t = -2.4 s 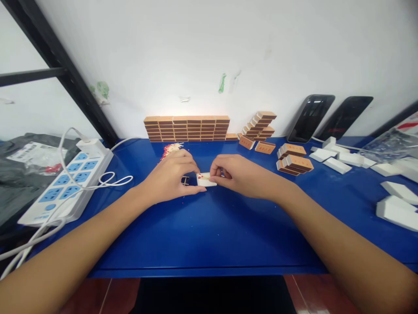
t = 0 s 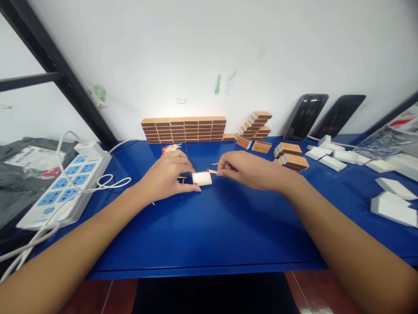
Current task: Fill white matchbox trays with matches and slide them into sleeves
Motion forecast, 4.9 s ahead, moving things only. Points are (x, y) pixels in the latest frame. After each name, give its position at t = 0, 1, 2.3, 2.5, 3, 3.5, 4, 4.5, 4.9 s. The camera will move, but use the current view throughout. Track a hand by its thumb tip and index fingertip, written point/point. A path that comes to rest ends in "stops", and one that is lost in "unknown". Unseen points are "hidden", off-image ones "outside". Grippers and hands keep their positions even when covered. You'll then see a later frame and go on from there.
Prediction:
white matchbox tray: (202, 179) (196, 169) (186, 154) (186, 154) (189, 159) (189, 160) (194, 168) (192, 164) (186, 154)
small bunch of red-tipped matches: hidden (219, 172) (189, 185) (190, 187) (193, 191) (191, 191) (195, 169) (193, 165) hidden
left hand: (202, 191)/(196, 177) (197, 181)/(190, 168) (187, 161)/(179, 153) (187, 163)/(180, 153) (190, 169)/(181, 159) (190, 171)/(181, 161) (195, 179)/(188, 167) (195, 174)/(187, 163) (188, 163)/(181, 154)
right hand: (220, 171)/(222, 175) (224, 172)/(227, 173) (192, 176)/(188, 182) (196, 181)/(196, 185) (202, 183)/(203, 189) (196, 189)/(198, 193) (205, 170)/(205, 174) (202, 167)/(203, 171) (186, 186)/(188, 188)

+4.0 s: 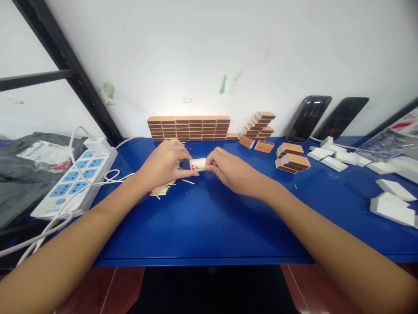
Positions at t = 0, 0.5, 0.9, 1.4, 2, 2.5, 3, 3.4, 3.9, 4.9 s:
white matchbox tray: (198, 165) (196, 161) (191, 152) (189, 149) (189, 149) (188, 148) (189, 149) (190, 152) (192, 155) (198, 161)
small bunch of red-tipped matches: hidden hidden hidden hidden (154, 198) (157, 200) (157, 204) (158, 208) (157, 209) (199, 160)
left hand: (199, 176)/(192, 164) (199, 171)/(191, 160) (193, 160)/(186, 151) (190, 156)/(182, 148) (189, 155)/(182, 147) (189, 154)/(181, 147) (189, 155)/(182, 148) (191, 159)/(184, 151) (193, 163)/(186, 154) (198, 172)/(192, 158)
right hand: (209, 167)/(209, 171) (206, 165)/(207, 168) (190, 182)/(192, 184) (171, 194)/(175, 194) (162, 197)/(164, 200) (164, 199)/(167, 200) (163, 201)/(166, 202) (163, 203)/(169, 203) (163, 207)/(169, 206) (209, 154)/(209, 156)

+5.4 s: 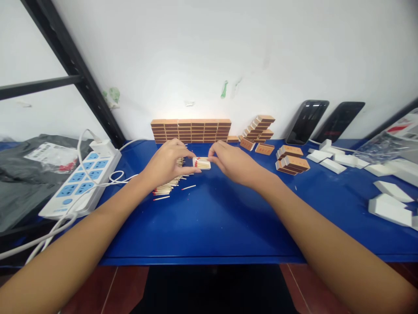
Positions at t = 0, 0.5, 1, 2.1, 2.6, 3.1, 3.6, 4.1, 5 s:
white matchbox tray: (202, 163) (202, 164) (203, 164) (200, 163) (202, 164) (193, 150) stops
small bunch of red-tipped matches: hidden hidden hidden hidden hidden hidden (187, 176) (185, 187) (159, 203)
left hand: (201, 173)/(197, 160) (201, 174)/(196, 160) (202, 175)/(198, 161) (204, 172)/(198, 161) (205, 172)/(199, 160) (194, 155)/(186, 149) stops
right hand: (211, 158)/(210, 159) (211, 158)/(211, 161) (208, 161)/(208, 161) (207, 164)/(208, 166) (206, 162)/(206, 163) (195, 184)/(197, 184) (193, 175)/(194, 176) (194, 185)/(196, 187) (165, 201)/(167, 200)

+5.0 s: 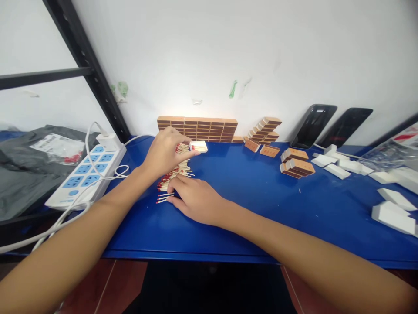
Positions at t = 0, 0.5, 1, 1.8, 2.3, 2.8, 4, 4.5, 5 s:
white matchbox tray: (199, 147) (198, 148) (198, 150) (203, 155) (204, 157) (204, 157) (198, 147) (198, 150) (202, 156)
small bunch of red-tipped matches: (163, 199) (164, 205) (186, 181) (203, 155) (204, 156) hidden hidden hidden hidden
small bunch of red-tipped matches: hidden hidden hidden hidden hidden hidden (165, 194) (172, 192) (202, 156)
left hand: (197, 153)/(192, 145) (198, 153)/(192, 146) (199, 155)/(192, 148) (204, 163)/(198, 152) (205, 165)/(200, 153) (205, 164)/(199, 153) (197, 152)/(192, 143) (197, 155)/(193, 147) (201, 164)/(199, 153)
right hand: (169, 197)/(171, 196) (169, 200)/(175, 202) (191, 177)/(194, 181) (212, 153)/(211, 155) (211, 155)/(209, 156) (210, 156)/(209, 158) (172, 193)/(174, 196) (179, 187)/(181, 190) (207, 155)/(207, 157)

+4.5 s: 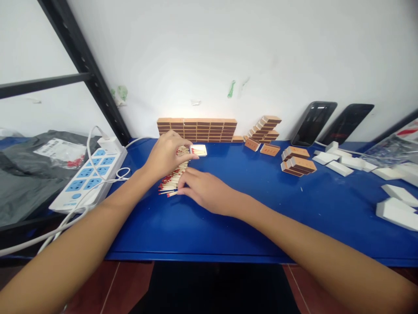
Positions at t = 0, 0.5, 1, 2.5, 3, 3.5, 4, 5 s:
small bunch of red-tipped matches: (173, 194) (203, 157) hidden hidden hidden hidden hidden hidden
small bunch of red-tipped matches: hidden hidden hidden (164, 195) (164, 196) (165, 202) (166, 206) (168, 207)
left hand: (198, 155)/(193, 148) (201, 165)/(199, 154) (197, 155)/(194, 148) (197, 152)/(191, 145) (197, 153)/(192, 145) stops
right hand: (180, 188)/(182, 191) (207, 155)/(208, 157) (191, 168)/(191, 173) (171, 193)/(171, 194) (170, 193)/(170, 197) (169, 196)/(171, 200) (165, 205)/(173, 205) (167, 207)/(175, 204)

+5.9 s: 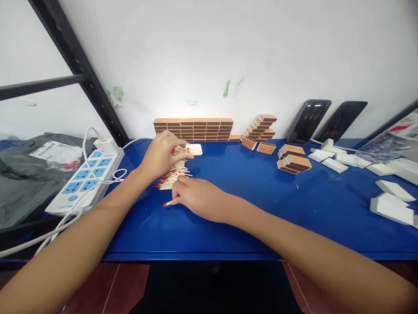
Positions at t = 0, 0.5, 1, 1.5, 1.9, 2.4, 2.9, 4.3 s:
white matchbox tray: (194, 150) (198, 155) (202, 158) (202, 158) (202, 158) (203, 157) (203, 158) (196, 149)
small bunch of red-tipped matches: (169, 203) (200, 153) (202, 158) hidden hidden hidden hidden hidden
left hand: (194, 155)/(188, 147) (198, 163)/(194, 151) (201, 167)/(198, 154) (202, 167)/(198, 155) (202, 167)/(198, 155) (203, 167)/(199, 155) (203, 167)/(199, 155) (196, 154)/(191, 147)
right hand: (172, 199)/(178, 200) (206, 151)/(207, 153) (206, 153)/(206, 155) (207, 153)/(207, 154) (207, 153)/(207, 155) (207, 154)/(207, 155) (208, 153)/(207, 155) (191, 167)/(191, 169)

